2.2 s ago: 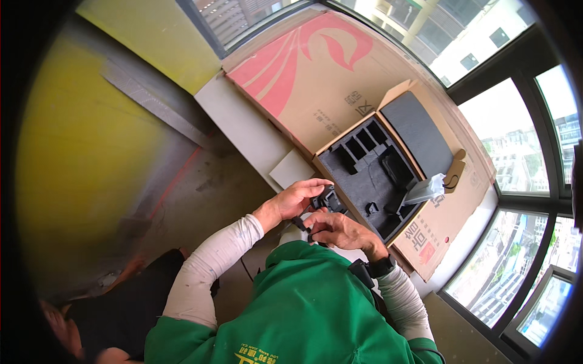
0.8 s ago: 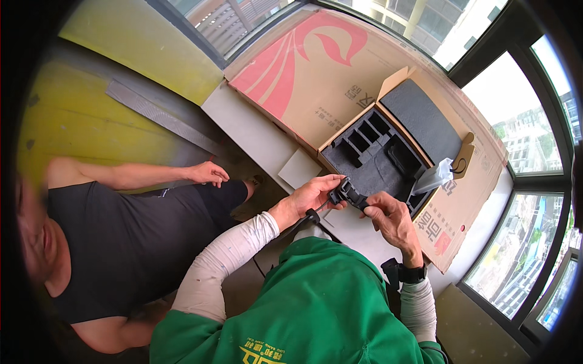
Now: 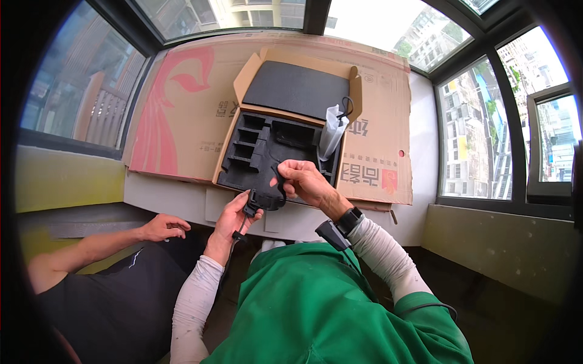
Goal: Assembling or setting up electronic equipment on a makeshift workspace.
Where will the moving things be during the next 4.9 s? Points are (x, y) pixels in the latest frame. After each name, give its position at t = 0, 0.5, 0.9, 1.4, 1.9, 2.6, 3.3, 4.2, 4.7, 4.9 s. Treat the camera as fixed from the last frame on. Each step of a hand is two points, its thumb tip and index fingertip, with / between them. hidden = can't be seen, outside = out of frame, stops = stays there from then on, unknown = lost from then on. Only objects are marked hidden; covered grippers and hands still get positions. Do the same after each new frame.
black wrist camera with strap and cable: (264, 198) (267, 203) (261, 205) (270, 208) (270, 207) (266, 207) (267, 209) (267, 208) (272, 207) (276, 206)
left hand: (247, 192)/(259, 189) (255, 197)/(263, 188) (245, 196)/(259, 186) (252, 200)/(265, 188) (263, 209)/(265, 189) (265, 213)/(263, 191) (270, 218)/(273, 201) (271, 216)/(274, 198) stops
right hand: (286, 165)/(286, 173) (283, 202)/(285, 204) (317, 196)/(315, 205) (303, 198)/(304, 204) (294, 207)/(297, 211) (283, 209)/(280, 211) (284, 205)/(286, 213) (283, 205)/(285, 213) (285, 202)/(287, 211) (289, 204)/(290, 211)

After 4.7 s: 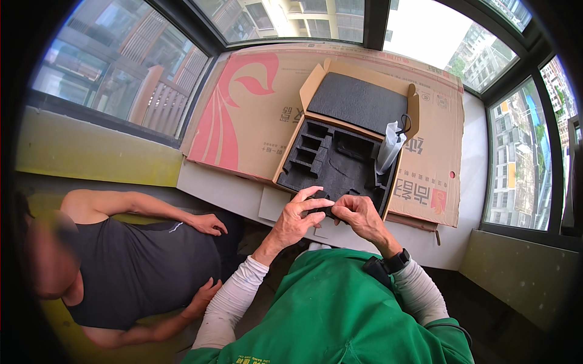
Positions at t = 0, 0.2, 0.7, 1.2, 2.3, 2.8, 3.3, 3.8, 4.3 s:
black wrist camera with strap and cable: (324, 211) (328, 211) (326, 208) (330, 204) (330, 202) (334, 210) (338, 210) (340, 255) (349, 256)
left hand: (321, 214)/(330, 203) (323, 217)/(330, 205) (327, 212)/(331, 202) (330, 207)/(334, 195) (330, 204)/(336, 190) (333, 214)/(336, 200) (330, 206)/(338, 199) (333, 248)/(342, 242) (339, 254)/(347, 247)
right hand: (337, 207)/(337, 216) (340, 210)/(340, 217) (338, 207)/(338, 214) (341, 201)/(342, 206) (345, 201)/(342, 209) (344, 206)/(344, 212) (356, 195)/(353, 203) (355, 219)/(353, 227) (358, 235)/(356, 244)

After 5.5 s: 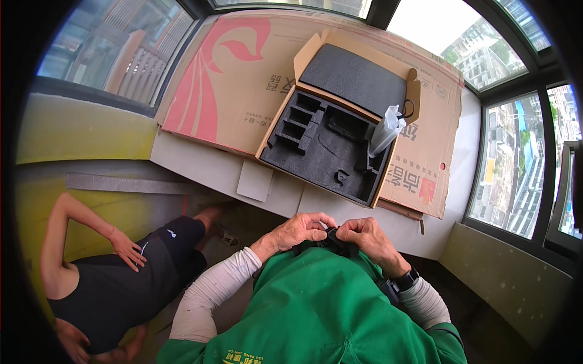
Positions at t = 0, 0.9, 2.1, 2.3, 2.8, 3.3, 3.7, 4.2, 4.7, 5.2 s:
black wrist camera with strap and cable: (333, 240) (333, 239) (346, 244) (347, 242) (344, 238) (343, 241) (341, 235) (342, 240) (337, 238) (331, 238)
left hand: (327, 236)/(335, 226) (329, 234)/(335, 224) (337, 244)/(343, 229) (339, 243)/(344, 228) (339, 240)/(342, 224) (337, 241)/(339, 226) (337, 235)/(340, 220) (335, 237)/(339, 223) (334, 236)/(337, 225) (329, 225)/(328, 225)
right hand: (341, 233)/(339, 239) (342, 229)/(340, 235) (350, 236)/(347, 241) (350, 233)/(345, 237) (349, 234)/(344, 234) (344, 235)/(341, 234) (348, 229)/(343, 227) (346, 231)/(343, 233) (351, 232)/(350, 234) (342, 234)/(344, 234)

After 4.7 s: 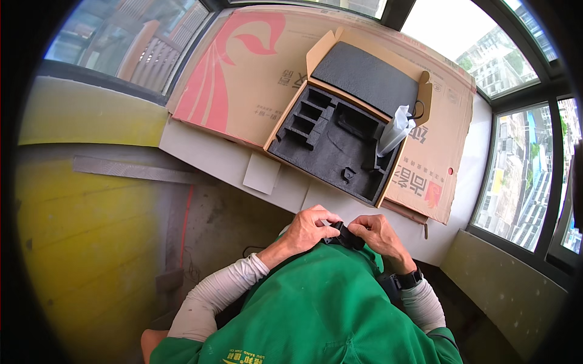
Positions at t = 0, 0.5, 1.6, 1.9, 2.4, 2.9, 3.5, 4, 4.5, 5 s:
black wrist camera with strap and cable: (340, 235) (333, 235) (314, 160) (309, 159) (317, 150) (313, 148) (329, 160) (326, 169) (316, 155) (305, 151)
left hand: (337, 233)/(340, 222) (332, 221)/(332, 221) (318, 185)/(323, 177) (322, 181)/(330, 175) (316, 164)/(325, 160) (309, 151)/(326, 152) (338, 180)/(341, 180) (325, 173)/(328, 178) (322, 164)/(328, 153) (311, 162)/(318, 144)
right hand: (354, 229)/(353, 231) (345, 232)/(346, 232) (319, 160)/(330, 149) (315, 161)/(324, 152) (331, 170)/(330, 159) (327, 183)/(326, 171) (333, 154)/(344, 160) (331, 171)/(325, 159) (330, 166)/(334, 145) (317, 176)/(322, 151)

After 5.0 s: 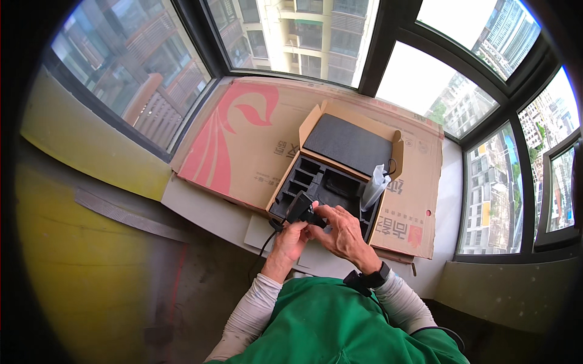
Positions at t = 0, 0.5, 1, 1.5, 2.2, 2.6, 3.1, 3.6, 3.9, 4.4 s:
black wrist camera with strap and cable: (302, 209) (303, 210) (307, 212) (304, 208) (302, 201) (310, 204) (314, 210) (322, 213) (315, 219) (317, 220)
left hand: (308, 218)/(312, 204) (306, 220)/(309, 204) (307, 220)/(311, 206) (309, 211)/(310, 199) (306, 200)/(317, 188) (313, 205)/(324, 193) (321, 214)/(332, 200) (337, 224)/(344, 210) (327, 218)/(347, 205) (342, 231)/(349, 197)
right hand: (314, 228)/(317, 208) (326, 226)/(321, 213) (315, 226)/(316, 222) (321, 218)/(321, 222) (319, 227)/(327, 219) (326, 226)/(329, 220) (328, 223)/(331, 231) (328, 231)/(336, 240) (324, 237)/(331, 244) (324, 239)/(334, 247)

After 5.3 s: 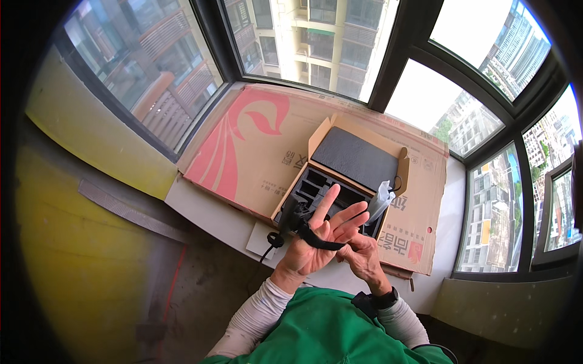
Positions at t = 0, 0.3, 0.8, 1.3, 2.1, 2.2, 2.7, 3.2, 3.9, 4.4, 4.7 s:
black wrist camera with strap and cable: (296, 217) (296, 220) (307, 218) (316, 216) (331, 232) (330, 231) (328, 228) (302, 211) (292, 199) (299, 201) (304, 206)
left hand: (326, 220)/(337, 188) (323, 220)/(340, 191) (338, 232)/(352, 200) (338, 231)/(348, 206) (349, 241)/(359, 237) (347, 239)/(358, 234) (342, 242)/(340, 218) (335, 218)/(327, 187) (335, 210)/(333, 172) (347, 211)/(331, 167) (343, 197)/(325, 176)
right hand: (338, 246)/(336, 243) (345, 246)/(341, 233) (343, 255)/(344, 249) (342, 236)/(336, 229) (354, 241)/(357, 236) (356, 242)/(355, 237) (344, 252)/(345, 244) (334, 239)/(335, 235) (332, 238)/(340, 236) (336, 235)/(336, 248) (321, 249)/(332, 260)

